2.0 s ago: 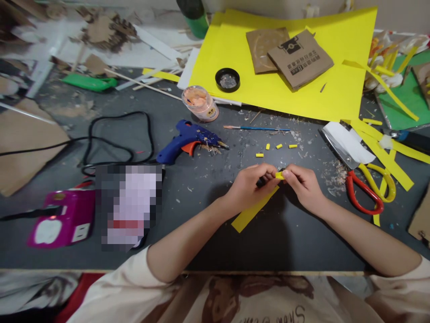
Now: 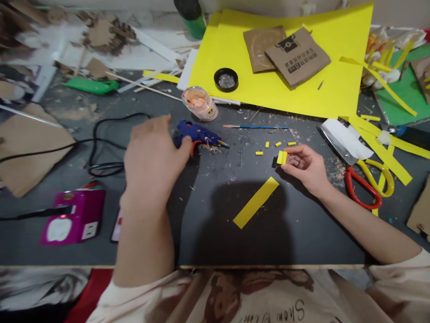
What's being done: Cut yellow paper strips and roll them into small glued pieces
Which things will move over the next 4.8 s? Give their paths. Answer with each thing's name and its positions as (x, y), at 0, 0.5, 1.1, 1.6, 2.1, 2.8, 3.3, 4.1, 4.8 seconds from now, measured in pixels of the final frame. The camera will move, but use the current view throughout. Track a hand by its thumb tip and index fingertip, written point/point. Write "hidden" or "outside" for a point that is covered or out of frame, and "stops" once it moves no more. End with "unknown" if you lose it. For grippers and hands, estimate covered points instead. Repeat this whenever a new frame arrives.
blue hot glue gun: (191, 135) (194, 115) (231, 149) (237, 152) (238, 153) (235, 151) (221, 140) (188, 130) (186, 131)
left hand: (195, 135)/(189, 123) (206, 136)/(185, 123) (244, 162)/(232, 153) (242, 165)/(235, 155) (241, 164)/(234, 157) (238, 160)/(232, 152) (236, 153)/(226, 147) (191, 145)/(179, 133) (289, 167)/(277, 145)

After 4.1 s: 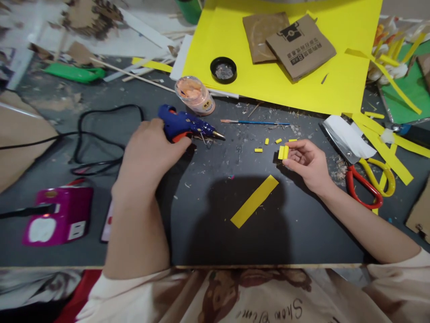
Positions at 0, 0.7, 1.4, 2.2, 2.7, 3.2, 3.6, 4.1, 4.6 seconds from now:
left hand: (186, 141)/(173, 127) (290, 166)/(278, 142) (283, 165)/(271, 147) (278, 163)/(269, 142) (280, 165)/(270, 143) (281, 163)/(279, 161) stops
right hand: (282, 162)/(287, 147) (284, 164)/(289, 151) (282, 165)/(283, 147) (279, 162)/(281, 163) (279, 163)/(281, 163) (280, 162)/(282, 161) (280, 162)/(282, 163) (279, 164)/(281, 158) (281, 164)/(282, 162)

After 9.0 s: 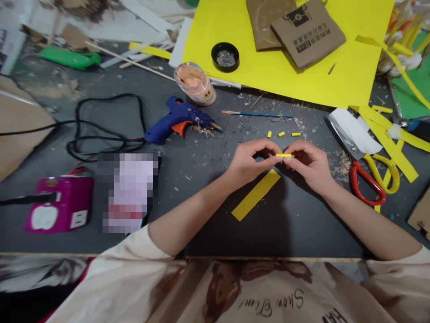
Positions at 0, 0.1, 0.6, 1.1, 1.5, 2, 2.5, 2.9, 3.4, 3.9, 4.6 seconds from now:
small rolled yellow paper piece: (284, 155) (283, 155) (283, 154) (283, 154) (283, 154) (284, 154) (284, 155) (284, 155) (282, 151) (283, 151) (257, 133)
left hand: (286, 157)/(281, 158) (287, 156)/(281, 158) (285, 154)/(279, 156) (285, 154)/(278, 155) (285, 154)/(279, 156) (287, 155)/(277, 156) (286, 156)/(277, 157) (286, 155)/(277, 157) (283, 153)/(278, 148) (284, 152)/(282, 151) (253, 127)/(255, 136)
right hand: (283, 160)/(285, 158) (283, 159)/(285, 157) (283, 160)/(286, 157) (283, 158)/(288, 157) (282, 157)/(284, 154) (283, 159)/(280, 155) (283, 160)/(279, 157) (284, 159)/(279, 157) (286, 154)/(278, 150) (285, 154)/(278, 151) (280, 161)/(285, 171)

